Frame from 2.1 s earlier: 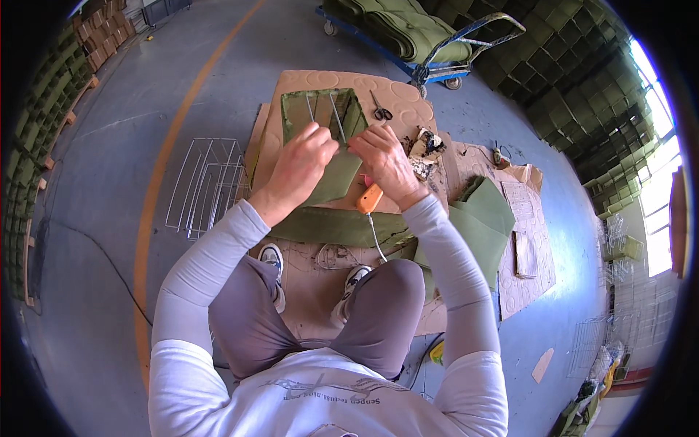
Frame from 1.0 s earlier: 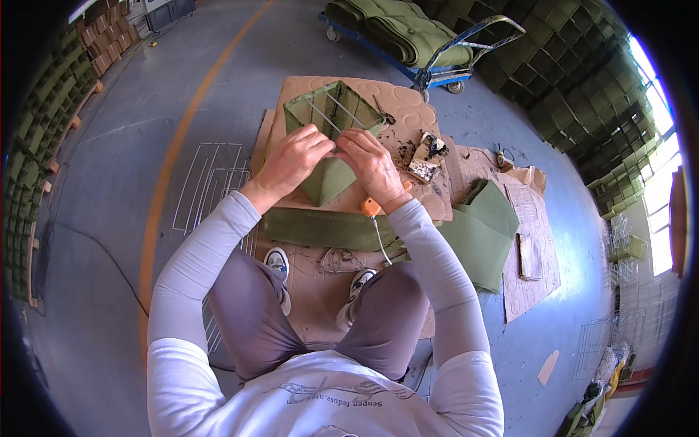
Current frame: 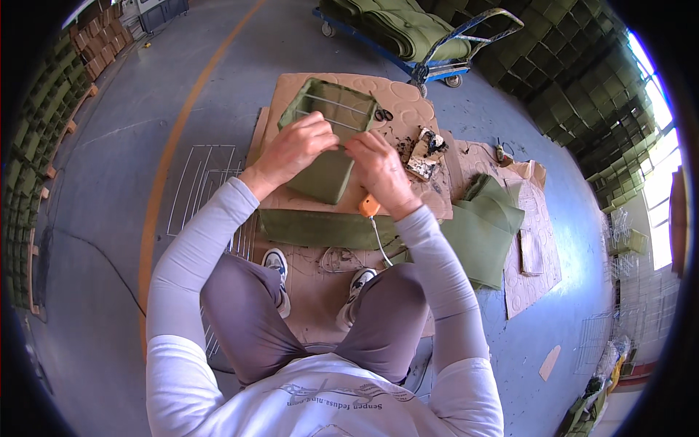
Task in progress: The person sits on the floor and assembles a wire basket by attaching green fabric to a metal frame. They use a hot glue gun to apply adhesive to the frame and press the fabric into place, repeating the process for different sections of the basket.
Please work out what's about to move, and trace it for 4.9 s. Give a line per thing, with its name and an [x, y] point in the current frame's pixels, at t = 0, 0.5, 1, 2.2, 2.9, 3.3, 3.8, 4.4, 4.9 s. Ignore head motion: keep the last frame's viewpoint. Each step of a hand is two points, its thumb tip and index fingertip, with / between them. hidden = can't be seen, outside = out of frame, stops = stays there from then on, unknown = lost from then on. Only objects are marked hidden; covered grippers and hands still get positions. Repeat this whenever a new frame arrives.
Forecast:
green fabric-covered wire basket: [327, 138] [318, 148] [317, 147] [317, 146] [316, 152] stops
left hand: [330, 149]/[333, 143] [321, 135]/[327, 121] [320, 155]/[326, 143] [316, 161]/[314, 148] [312, 172]/[317, 156] [315, 170]/[318, 150] [316, 177]/[320, 159] stops
right hand: [351, 156]/[350, 149] [365, 147]/[363, 137] [342, 158]/[335, 146] [325, 165]/[327, 160] [325, 175]/[330, 171] [323, 174]/[331, 170] [326, 178]/[329, 172] stops

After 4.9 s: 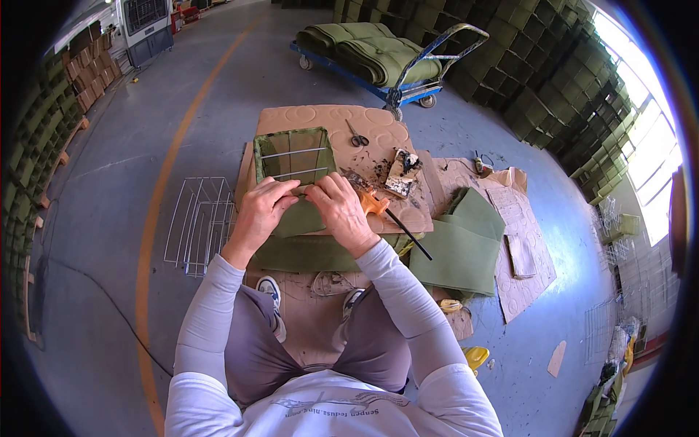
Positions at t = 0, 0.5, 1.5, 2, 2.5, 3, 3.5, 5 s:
green fabric-covered wire basket: [295, 178] [296, 179] [294, 178] [295, 181] [295, 181] [298, 179] [302, 175] [328, 167]
left hand: [295, 200]/[298, 181] [295, 202]/[297, 183] [293, 202]/[295, 184] [293, 200]/[293, 183] [296, 198]/[295, 183] [273, 174]/[272, 163] [258, 156]/[261, 147] [306, 156]/[294, 141]
right hand: [311, 203]/[310, 195] [309, 205]/[309, 197] [309, 206]/[307, 195] [309, 201]/[312, 193] [312, 199]/[315, 192] [321, 191]/[322, 178] [340, 151]/[344, 144] [320, 198]/[322, 189]

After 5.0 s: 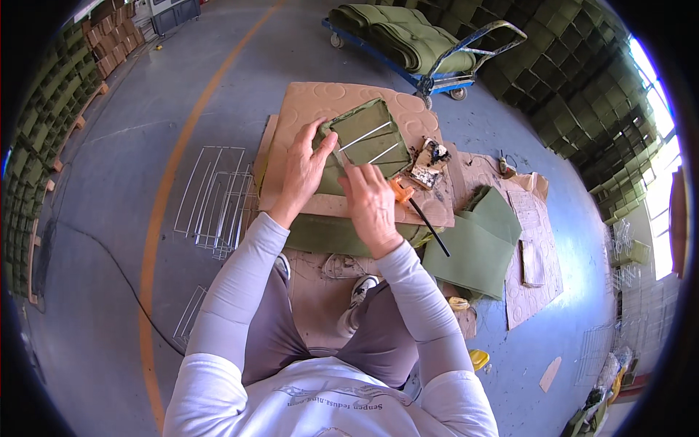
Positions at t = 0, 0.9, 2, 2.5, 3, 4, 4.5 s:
green fabric-covered wire basket: [358, 149] [340, 138] [323, 148] [326, 150] [308, 142] [288, 135] [288, 142]
left hand: [337, 134]/[324, 117] [286, 158]/[287, 160] [313, 145]/[315, 135] [329, 152]/[331, 144] [298, 123]/[293, 121] [248, 97]/[245, 97] [241, 126]/[239, 126]
right hand: [346, 179]/[349, 171] [369, 151]/[369, 146] [339, 144]/[340, 137] [347, 153]/[349, 147] [399, 135]/[398, 130] [326, 163]/[326, 164] [336, 198]/[334, 196]

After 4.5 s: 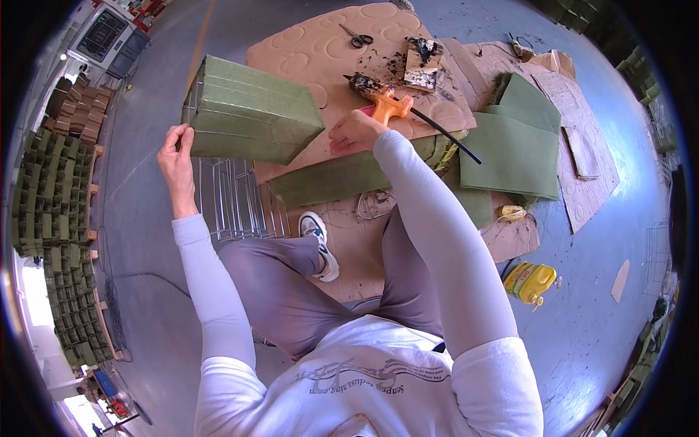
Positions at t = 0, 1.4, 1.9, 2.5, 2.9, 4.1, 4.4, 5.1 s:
green fabric-covered wire basket: [251, 111] [282, 100] [282, 100] [282, 100] [282, 100] [277, 103] [276, 119] [293, 115]
orange hot glue gun: [383, 102] [383, 102] [383, 102] [383, 102] [383, 102] [388, 92] [421, 62] [444, 145]
left hand: [190, 127]/[191, 127] [204, 109]/[213, 103] [211, 129]/[217, 123] [226, 122]/[232, 118] [213, 128]/[218, 124] [245, 63]/[248, 63] [240, 93]/[252, 74] [260, 95]/[267, 68]
right hand: [329, 141]/[328, 140] [369, 97]/[368, 97] [395, 79]/[396, 87] [473, 193]/[471, 195] [475, 210]/[469, 217] [381, 118]/[376, 104] [413, 93]/[411, 69] [439, 183]/[428, 151]

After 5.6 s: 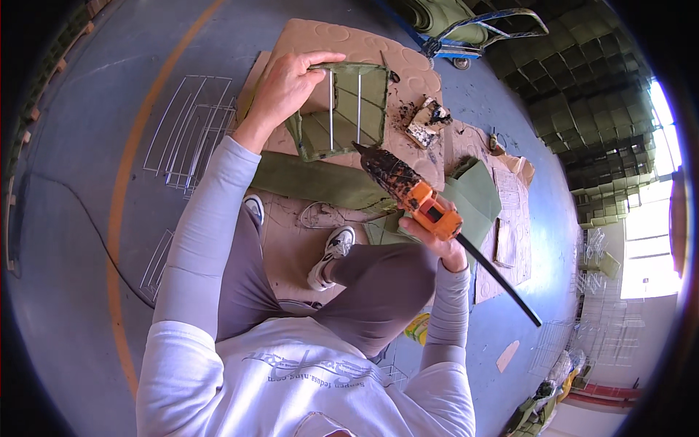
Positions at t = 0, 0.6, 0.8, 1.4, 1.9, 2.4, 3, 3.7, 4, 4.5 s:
orange hot glue gun: [413, 194] [354, 226] [352, 223] [352, 222] [354, 219] [353, 216] [354, 213] [356, 218] [360, 218] [364, 216]
left hand: [316, 72]/[338, 59] [312, 76]/[332, 62] [313, 75]/[331, 61] [311, 73]/[331, 61] [310, 72]/[330, 59] [311, 72]/[331, 59] [310, 72]/[329, 58] [306, 71]/[325, 54] stops
right hand: [401, 224]/[411, 198] [333, 255]/[346, 229] [332, 251]/[344, 227] [331, 248]/[343, 228] [332, 244]/[344, 228] [331, 242]/[344, 230] [335, 238]/[341, 229] [339, 242]/[343, 234] [335, 245]/[347, 236] [339, 244]/[351, 233]

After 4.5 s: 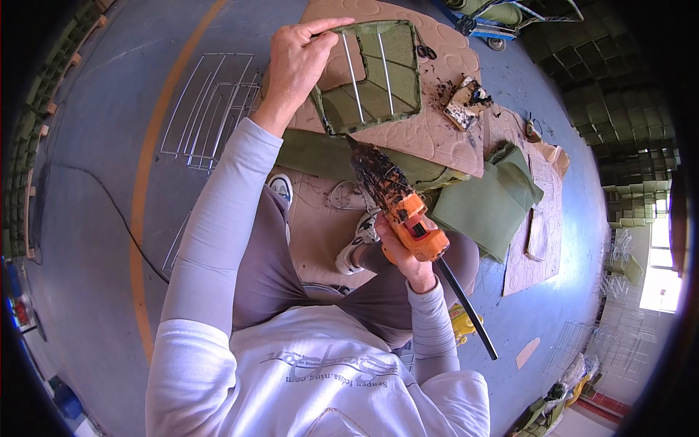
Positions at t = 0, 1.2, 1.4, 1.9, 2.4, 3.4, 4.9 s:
orange hot glue gun: [399, 202] [406, 198] [407, 197] [411, 196] [414, 195] [429, 192] [437, 190]
left hand: [329, 38]/[350, 20] [324, 37]/[342, 20] [321, 36]/[339, 20] [322, 37]/[340, 24] [318, 36]/[338, 23] [316, 32]/[336, 22] [311, 32]/[330, 22]
right hand: [370, 231]/[384, 220] [385, 221]/[388, 218] [384, 221]/[389, 218] [387, 218]/[391, 215] [389, 218]/[394, 214] [402, 213]/[407, 208] [406, 210]/[411, 205]

